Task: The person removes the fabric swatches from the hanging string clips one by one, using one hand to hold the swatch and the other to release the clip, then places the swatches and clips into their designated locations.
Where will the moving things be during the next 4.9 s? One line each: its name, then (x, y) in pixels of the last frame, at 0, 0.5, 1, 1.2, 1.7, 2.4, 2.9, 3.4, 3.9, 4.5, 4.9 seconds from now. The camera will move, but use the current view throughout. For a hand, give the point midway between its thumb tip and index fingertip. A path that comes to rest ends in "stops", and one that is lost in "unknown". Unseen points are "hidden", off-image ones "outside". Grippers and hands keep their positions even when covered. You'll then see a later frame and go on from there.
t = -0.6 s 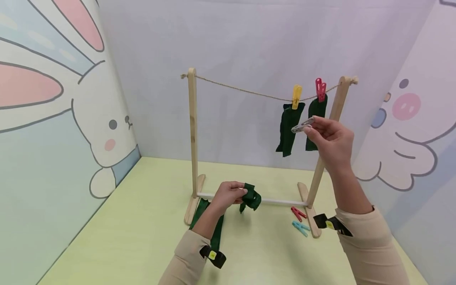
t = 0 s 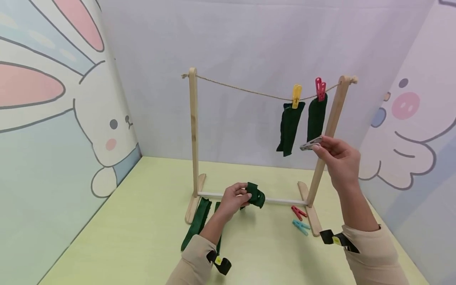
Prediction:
dark green fabric swatch: (255, 196) (246, 206) (238, 216) (238, 220) (238, 226) (234, 230) (238, 230) (236, 236) stops
gray clothespin: (311, 144) (317, 166) (327, 186) (329, 195) (333, 209) (333, 220) (333, 225) stops
left hand: (250, 193) (241, 203) (233, 216) (233, 221) (233, 233) (228, 244) (229, 242) (226, 234) (231, 214) (231, 196) (238, 187)
right hand: (320, 143) (326, 165) (336, 185) (338, 194) (341, 213) (342, 225) (344, 233) (346, 228) (348, 214) (341, 191) (334, 174)

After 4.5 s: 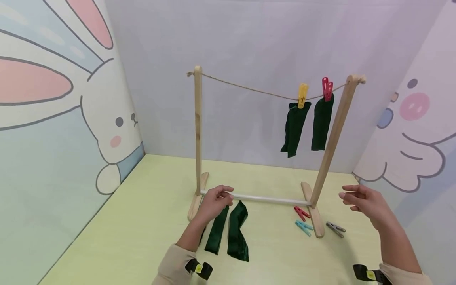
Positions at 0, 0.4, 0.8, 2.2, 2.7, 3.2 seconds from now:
left hand: (233, 195) (241, 187) (252, 183) (274, 159) (281, 153) (286, 148)
right hand: (346, 193) (340, 176) (337, 163) (331, 115) (323, 101) (313, 89)

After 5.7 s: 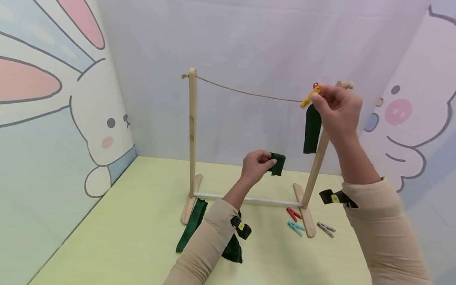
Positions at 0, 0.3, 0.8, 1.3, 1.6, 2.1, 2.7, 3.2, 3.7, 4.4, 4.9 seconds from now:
dark green fabric swatch: (277, 163) (274, 172) (270, 185) (263, 198) (260, 200) (258, 209) (254, 217) (250, 222) (251, 225) (253, 227) (254, 232)
yellow clothespin: (310, 97) (316, 113) (321, 132) (325, 147) (325, 155) (322, 170) (329, 191) (334, 206) (329, 226) (328, 237) (327, 237)
left hand: (276, 159) (273, 168) (268, 182) (261, 196) (259, 198) (256, 209) (254, 223) (251, 232) (251, 240) stops
right hand: (319, 89) (326, 106) (330, 126) (333, 144) (332, 152) (329, 167) (340, 190) (347, 207) (341, 227) (338, 245) (337, 246)

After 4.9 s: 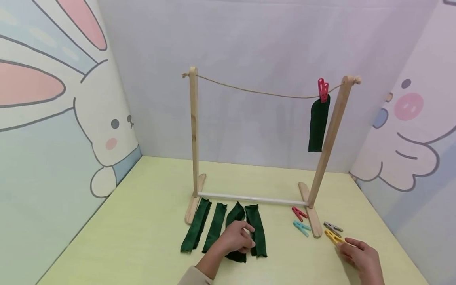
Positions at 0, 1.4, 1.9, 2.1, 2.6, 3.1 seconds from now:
left hand: (256, 243) (274, 203) (282, 191) (286, 183) (296, 167) (301, 154)
right hand: (344, 246) (348, 193) (344, 171) (346, 158) (351, 129) (348, 107)

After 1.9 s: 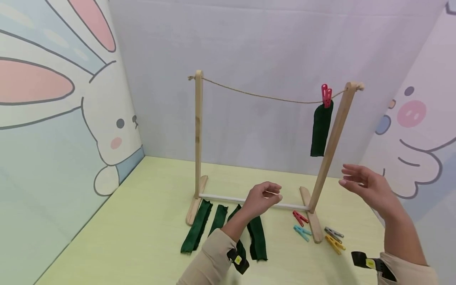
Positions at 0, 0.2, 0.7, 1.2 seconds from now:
left hand: (283, 194) (288, 186) (298, 171) (303, 158)
right hand: (346, 175) (348, 163) (353, 134) (350, 112)

